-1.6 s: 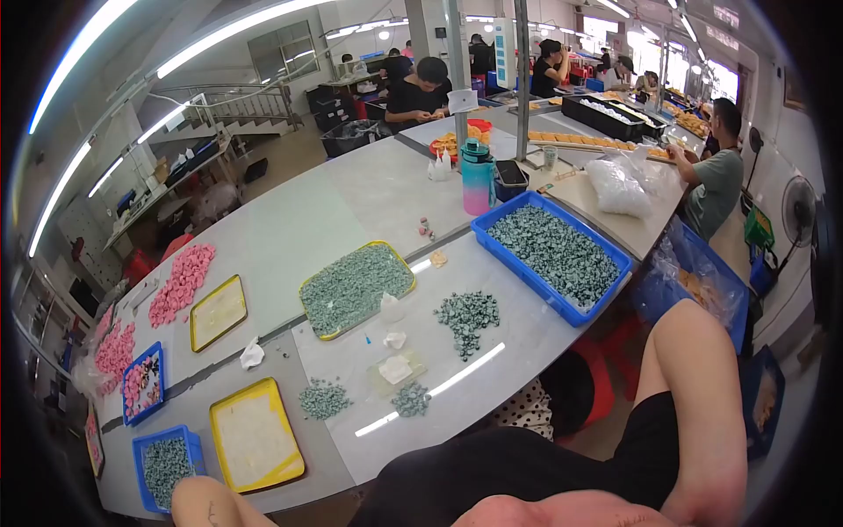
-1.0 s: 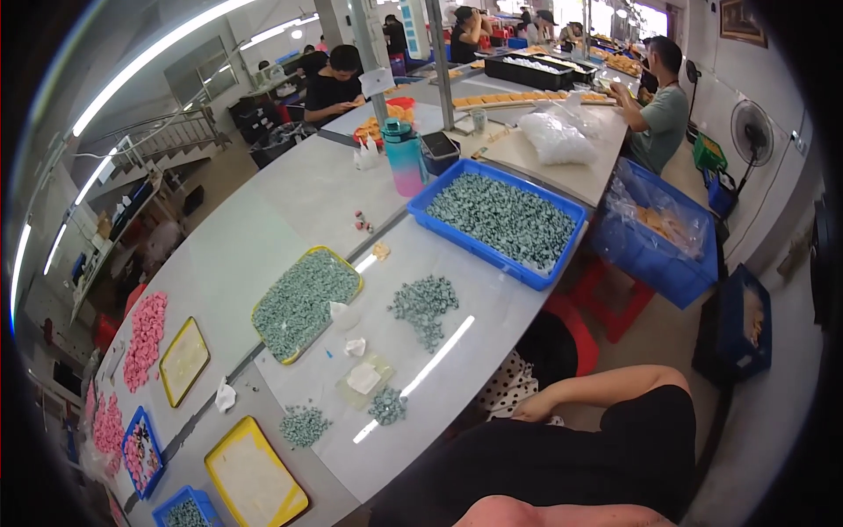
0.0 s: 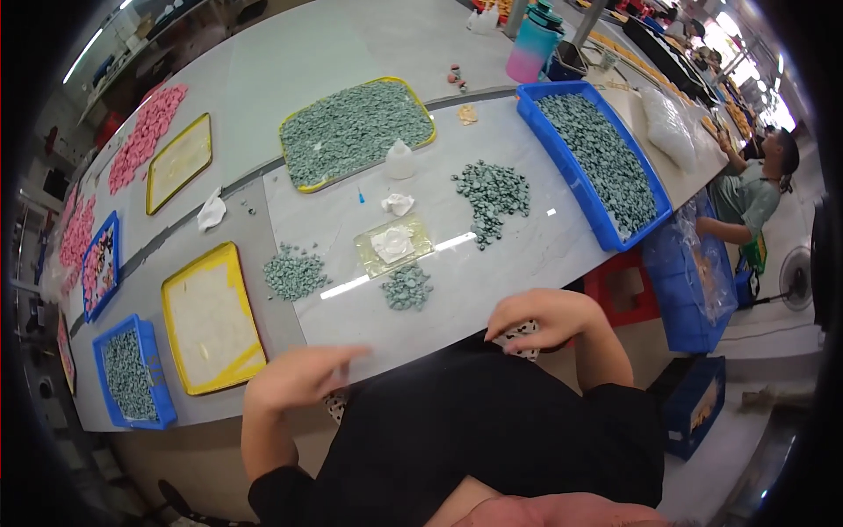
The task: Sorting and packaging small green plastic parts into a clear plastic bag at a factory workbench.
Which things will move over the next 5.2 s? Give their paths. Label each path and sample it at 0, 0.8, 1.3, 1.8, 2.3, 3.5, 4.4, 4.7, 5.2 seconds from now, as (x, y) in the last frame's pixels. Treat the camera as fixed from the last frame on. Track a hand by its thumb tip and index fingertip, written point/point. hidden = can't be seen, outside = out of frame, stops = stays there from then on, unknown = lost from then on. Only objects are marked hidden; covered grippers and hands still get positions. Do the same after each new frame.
clear yellowish glue plate with white pad: (394, 245) (398, 239) (384, 234) stops
small crumpled white tissue: (398, 204) (398, 204) (398, 204) (398, 204) (388, 193) stops
left hand: (343, 380)/(359, 361) (348, 230)/(343, 195) (349, 228)/(342, 192) (323, 239)/(313, 205) (338, 243)/(332, 206) (481, 251)/(486, 239) (567, 227)/(581, 221) (569, 229)/(579, 224) (407, 233)/(409, 227)
right hand: (513, 349)/(494, 338) (437, 212)/(419, 195) (422, 212)/(403, 192) (386, 141)/(393, 114) (379, 166)/(377, 155) (520, 152)/(510, 144) (501, 142)/(494, 129) (510, 138)/(503, 125) (527, 139)/(530, 124)

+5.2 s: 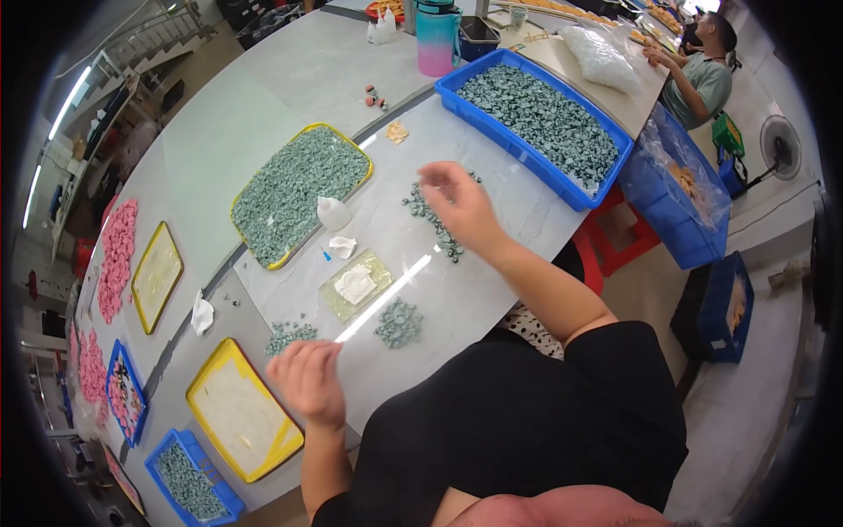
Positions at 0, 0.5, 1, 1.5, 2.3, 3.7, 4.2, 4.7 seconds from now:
handful of small green plastic parts: (290, 339) (290, 339) (290, 339) (289, 336) (285, 332) hidden hidden (271, 333)
left hand: (337, 352)/(333, 352) (293, 412)/(287, 411) (254, 412)/(233, 404) (276, 359)/(230, 340) (266, 342)/(256, 332) (277, 350)/(279, 365) (263, 353)/(270, 369) (235, 337)/(242, 350)
right hand: (422, 193)/(422, 172) (413, 262)/(401, 202) (351, 289)/(336, 259) (357, 273)/(349, 252) (390, 247)/(383, 226) (494, 240)/(486, 224) (500, 230)/(493, 217) (477, 206)/(470, 195)

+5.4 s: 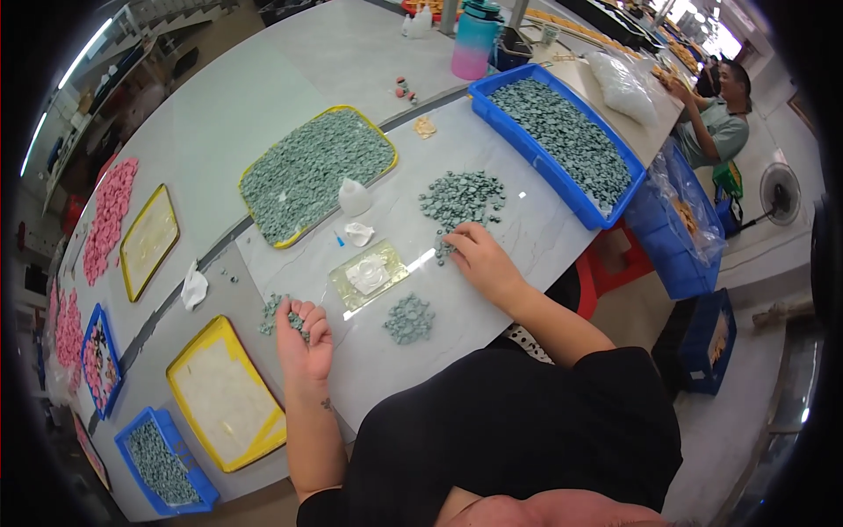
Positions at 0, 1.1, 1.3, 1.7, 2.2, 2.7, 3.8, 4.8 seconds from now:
handful of small green plastic parts: (299, 324) (330, 329) (316, 326) (330, 329) (322, 354) (321, 346) (318, 336) (313, 340)
left hand: (286, 299)/(291, 310) (324, 309)/(338, 305) (311, 302)/(324, 301) (324, 310)/(336, 297) (314, 331)/(329, 333) (319, 324)/(331, 315) (320, 314)/(327, 315) (307, 315)/(314, 322)
right hand: (455, 256)/(448, 240) (389, 277)/(366, 260) (422, 248)/(411, 236) (428, 270)/(423, 263) (391, 288)/(379, 280) (383, 271)/(371, 264) (351, 287)/(329, 279) (334, 285)/(333, 281)

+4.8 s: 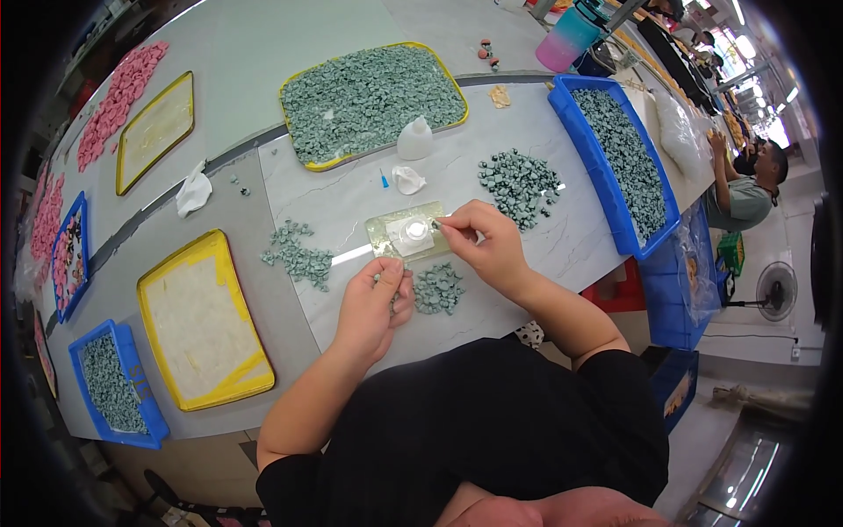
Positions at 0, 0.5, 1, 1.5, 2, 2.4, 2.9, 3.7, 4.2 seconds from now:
handful of small green plastic parts: (394, 298) (385, 308) (379, 314) (385, 314) (371, 303) (382, 300) (413, 294) (405, 329) (390, 312)
small dark green plastic part: (436, 224) (418, 234) (418, 244) (407, 279) (402, 291) (414, 281) hidden hidden hidden
left hand: (396, 261)/(403, 273) (392, 271)/(397, 275) (381, 276)/(387, 289) (387, 273)/(393, 294) (389, 286)/(396, 297) (403, 282)/(405, 292) (434, 280)/(434, 300) (409, 292)/(427, 298) (412, 301)/(423, 305)
right hand: (445, 230)/(444, 224) (443, 252)/(427, 234) (430, 256)/(422, 246) (422, 292)/(415, 280) (413, 304)/(409, 295) (425, 289)/(420, 280) (501, 234)/(493, 224) (436, 311)/(428, 298) (432, 309)/(421, 297)

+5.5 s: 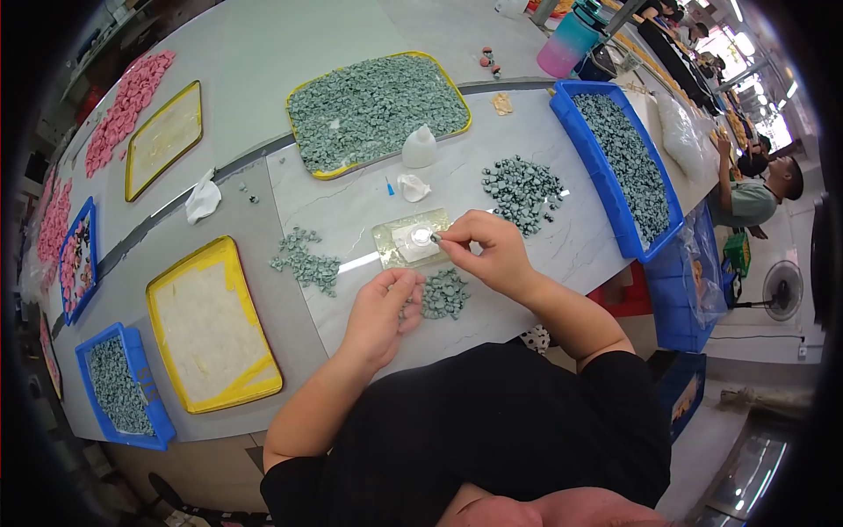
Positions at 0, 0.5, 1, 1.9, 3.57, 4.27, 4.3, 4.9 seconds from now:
handful of small green plastic parts: (404, 307) (408, 307) (411, 303) (421, 301) (432, 302) (414, 297) (414, 297) (428, 296)
small dark green plastic part: (435, 238) (447, 242) (444, 241) (444, 260) (448, 268) (445, 281) (444, 281) (458, 273)
left hand: (410, 281)/(423, 281) (413, 276)/(426, 272) (416, 268)/(423, 262) (427, 269)/(434, 263) (437, 267)/(442, 279) (434, 280)/(434, 290) (434, 279)/(435, 289) (450, 281)/(449, 285)
right hand: (446, 247)/(443, 234) (456, 246)/(453, 245) (457, 250)/(454, 241) (462, 271)/(456, 258) (475, 284)/(463, 268) (452, 289)/(453, 280) (452, 288)/(453, 280) (469, 284)/(469, 270)

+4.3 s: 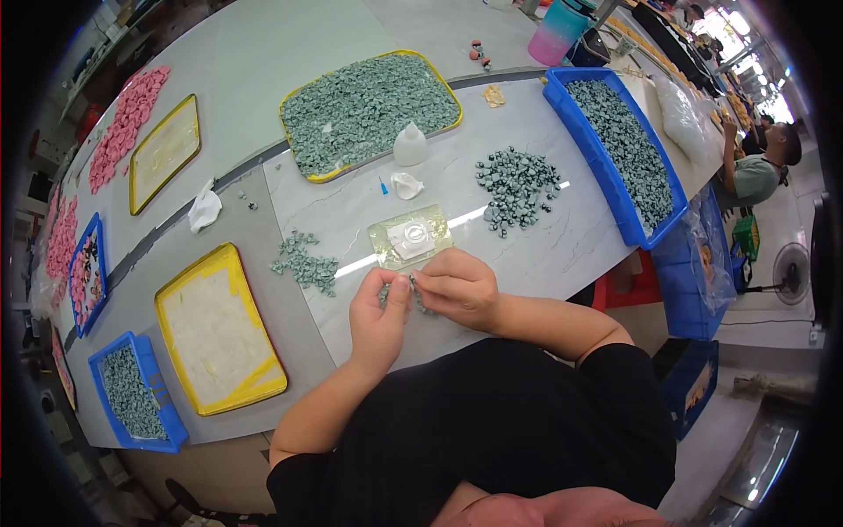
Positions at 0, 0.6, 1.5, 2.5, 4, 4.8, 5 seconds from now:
handful of small green plastic parts: (383, 295) (396, 294) (426, 299) (372, 314) (386, 309) stops
left hand: (402, 278)/(405, 287) (416, 278)/(417, 283) (431, 276)/(444, 276) (394, 304)/(399, 300) (388, 268)/(396, 275) (385, 268)/(396, 270) (377, 262)/(387, 281)
right hand: (421, 286)/(419, 277) (437, 281)/(432, 267) (512, 228)/(506, 218) (417, 309)/(407, 298) (447, 251)/(429, 236) (438, 238)/(435, 234) (438, 242)/(435, 240)

